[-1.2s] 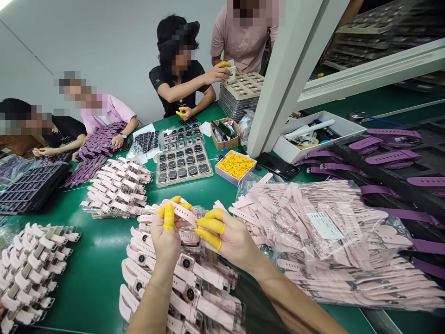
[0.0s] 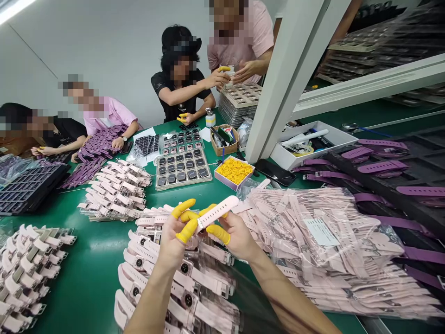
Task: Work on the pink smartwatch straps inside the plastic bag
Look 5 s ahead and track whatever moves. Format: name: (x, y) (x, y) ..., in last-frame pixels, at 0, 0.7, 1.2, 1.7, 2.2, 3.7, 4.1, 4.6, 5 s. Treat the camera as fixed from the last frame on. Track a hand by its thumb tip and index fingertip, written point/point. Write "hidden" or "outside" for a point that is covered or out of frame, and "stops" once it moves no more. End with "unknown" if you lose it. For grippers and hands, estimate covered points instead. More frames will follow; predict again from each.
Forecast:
pink-strapped smartwatch: (207, 222) (193, 224) (189, 222) (206, 227) (207, 229) (209, 240) (205, 237) (182, 247) (181, 242)
left hand: (195, 220)/(193, 202) (190, 218)/(184, 209) (181, 218)/(191, 223) (205, 224)/(200, 231) (205, 226)/(203, 232) (196, 231)/(196, 226) (199, 226)/(197, 221) (154, 230)/(158, 228) (166, 236)/(171, 235)
right hand: (207, 228)/(200, 220) (207, 220)/(195, 217) (204, 229)/(199, 220) (207, 236)/(199, 221) (206, 236)/(195, 222) (212, 252)/(201, 236) (205, 243)/(199, 227) (203, 232)/(197, 213) (203, 233)/(196, 222)

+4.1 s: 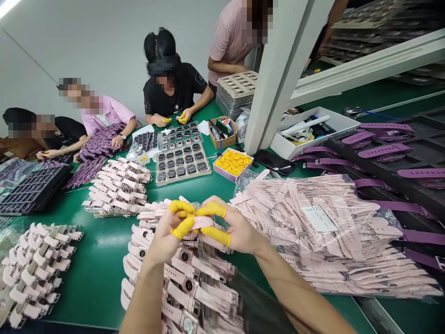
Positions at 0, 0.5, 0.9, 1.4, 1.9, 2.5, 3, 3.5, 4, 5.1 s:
pink-strapped smartwatch: (197, 225) (178, 236) (179, 233) (179, 235) (179, 235) (179, 235) hidden hidden hidden hidden
pink-strapped smartwatch: hidden hidden hidden (151, 242) (138, 236) (147, 235) (186, 232) (201, 217) (199, 221) (196, 223)
left hand: (194, 217)/(194, 212) (154, 223)/(158, 221) (167, 228)/(172, 227) (138, 233)/(133, 241) (119, 231)/(113, 229) (120, 220)/(112, 218) (170, 205)/(172, 198) (190, 220)/(194, 200) (188, 220)/(190, 199) (191, 218)/(194, 212)
right hand: (201, 232)/(195, 217) (200, 222)/(193, 205) (200, 223)/(193, 213) (201, 224)/(194, 215) (201, 224)/(193, 216) (199, 244)/(188, 214) (204, 251)/(198, 235) (206, 211)/(200, 200) (199, 214)/(197, 205) (195, 222)/(189, 215)

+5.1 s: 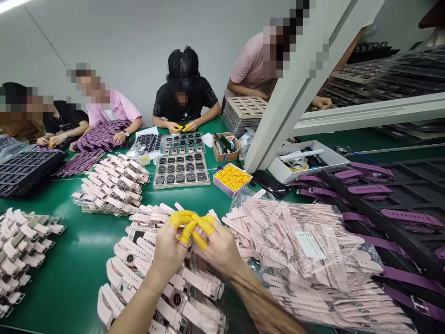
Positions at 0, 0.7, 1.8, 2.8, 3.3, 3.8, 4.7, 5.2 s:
pink-strapped smartwatch: (194, 232) (176, 225) (199, 227) (187, 229) (196, 233) (196, 232) (198, 238) (191, 246)
left hand: (191, 226)/(195, 219) (147, 208)/(145, 212) (198, 237)/(201, 216) (175, 226)/(183, 237) (190, 227)/(189, 236) (191, 225)/(192, 232) (191, 232)/(188, 236) (194, 246)/(180, 233)
right hand: (194, 230)/(188, 222) (189, 235)/(186, 224) (198, 228)/(197, 229) (197, 236)/(192, 225) (201, 241)/(194, 227) (194, 240)/(188, 223) (205, 248)/(197, 231) (200, 257)/(189, 243)

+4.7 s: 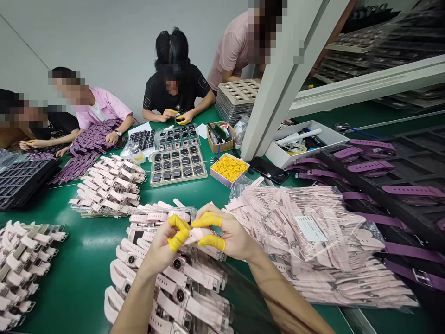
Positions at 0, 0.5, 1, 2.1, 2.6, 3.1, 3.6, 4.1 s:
pink-strapped smartwatch: (194, 237) (188, 245) (189, 243) (145, 236) (144, 241) hidden hidden hidden
pink-strapped smartwatch: hidden hidden hidden (174, 263) (181, 253) (190, 242) (199, 229) (201, 228)
left hand: (186, 232)/(184, 235) (190, 245)/(176, 232) (189, 245)/(180, 227) (130, 229)/(133, 229) (134, 246)/(137, 251) (178, 235)/(184, 213) (189, 232)/(197, 211) (188, 231)/(196, 214)
right hand: (201, 246)/(192, 229) (196, 257)/(185, 242) (193, 256)/(184, 241) (194, 273)/(205, 283) unknown

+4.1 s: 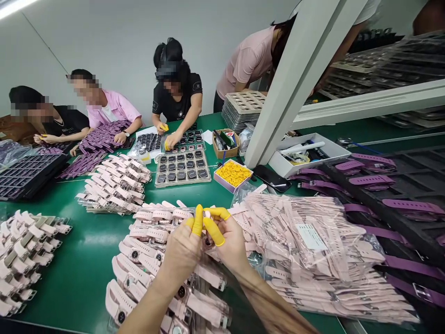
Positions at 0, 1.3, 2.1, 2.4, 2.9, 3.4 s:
pink-strapped smartwatch: (206, 225) (180, 222) (181, 224) (186, 221) (203, 227) (195, 228)
left hand: (193, 229)/(201, 213) (160, 208)/(165, 203) (165, 209)/(170, 202) (178, 221)/(185, 205) (194, 231)/(193, 208) (184, 228)/(184, 208)
right hand: (203, 221)/(202, 215) (192, 231)/(189, 221) (192, 236)/(186, 229) (195, 231)/(189, 226) (207, 225)/(208, 220) (201, 231)/(196, 221)

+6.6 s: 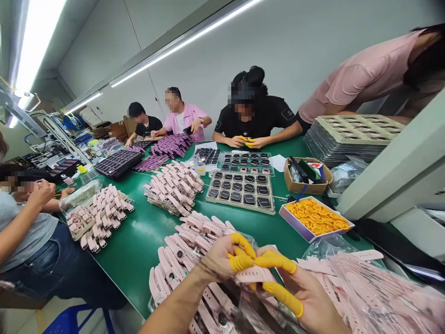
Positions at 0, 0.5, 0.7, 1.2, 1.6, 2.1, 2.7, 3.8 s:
pink-strapped smartwatch: (253, 276) (255, 262) (260, 263) (259, 262) (250, 263) (252, 265) (255, 269) (210, 271)
left hand: (261, 267)/(247, 254) (255, 253)/(241, 245) (257, 255)/(246, 247) (252, 255)/(240, 248) (248, 248)/(239, 247) (269, 263)/(247, 252) (276, 280)/(258, 262) (182, 249)/(186, 249)
right hand: (259, 280)/(254, 260) (259, 273)/(249, 256) (259, 277)/(253, 257) (266, 272)/(253, 254) (253, 271)/(246, 253) (255, 271)/(250, 258) (256, 273)/(251, 260) (235, 293)/(244, 301)

